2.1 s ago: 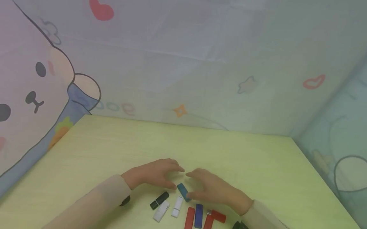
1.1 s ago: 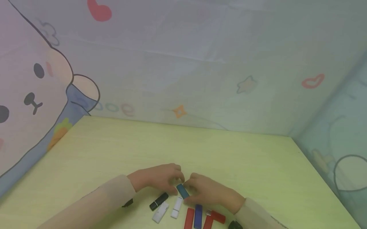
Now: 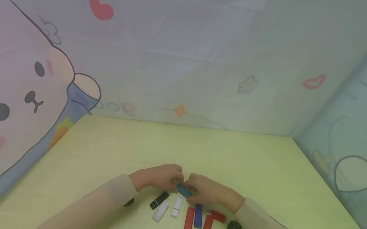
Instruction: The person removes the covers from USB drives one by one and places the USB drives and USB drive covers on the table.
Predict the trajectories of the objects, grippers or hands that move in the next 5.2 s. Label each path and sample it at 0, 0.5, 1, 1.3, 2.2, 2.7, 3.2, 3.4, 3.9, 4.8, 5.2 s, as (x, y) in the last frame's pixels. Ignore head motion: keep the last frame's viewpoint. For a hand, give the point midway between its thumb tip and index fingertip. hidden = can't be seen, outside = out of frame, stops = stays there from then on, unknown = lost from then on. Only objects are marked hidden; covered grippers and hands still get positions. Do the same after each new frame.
teal USB drive: (185, 191) (185, 191) (186, 185) (186, 184) (187, 193) (188, 196) (189, 198) (189, 198) (194, 193) (189, 176) (189, 157)
teal USB cover: (179, 187) (179, 187) (180, 181) (180, 181) (180, 190) (180, 192) (180, 194) (180, 194) (179, 190) (174, 174) (170, 161)
left hand: (178, 184) (178, 184) (179, 179) (179, 179) (182, 190) (183, 192) (183, 193) (183, 193) (181, 189) (176, 173) (173, 161)
right hand: (183, 189) (184, 188) (186, 182) (184, 182) (182, 192) (183, 194) (183, 196) (183, 197) (184, 192) (181, 173) (183, 155)

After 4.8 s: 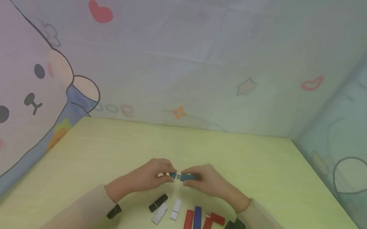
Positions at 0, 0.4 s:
teal USB drive: (189, 177) (188, 159)
teal USB cover: (173, 176) (169, 162)
left hand: (175, 174) (172, 162)
right hand: (181, 174) (182, 156)

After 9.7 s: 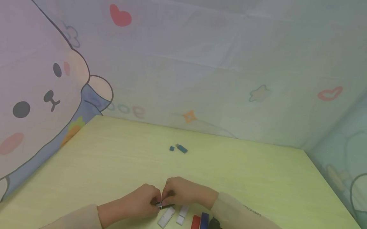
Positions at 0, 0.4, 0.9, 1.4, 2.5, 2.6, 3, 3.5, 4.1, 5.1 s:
black USB drive: (167, 205) (167, 203) (170, 190) (181, 193) (193, 213) (193, 213) (194, 214) (195, 214) (198, 210) (207, 167)
black USB cover: (158, 205) (158, 202) (162, 191) (171, 195) (181, 212) (181, 212) (182, 213) (182, 213) (174, 204) (189, 162)
left hand: (158, 203) (159, 200) (162, 190) (171, 194) (184, 212) (184, 213) (184, 212) (185, 212) (184, 207) (190, 164)
right hand: (163, 198) (162, 196) (167, 189) (175, 194) (183, 212) (184, 213) (184, 214) (185, 213) (188, 207) (200, 168)

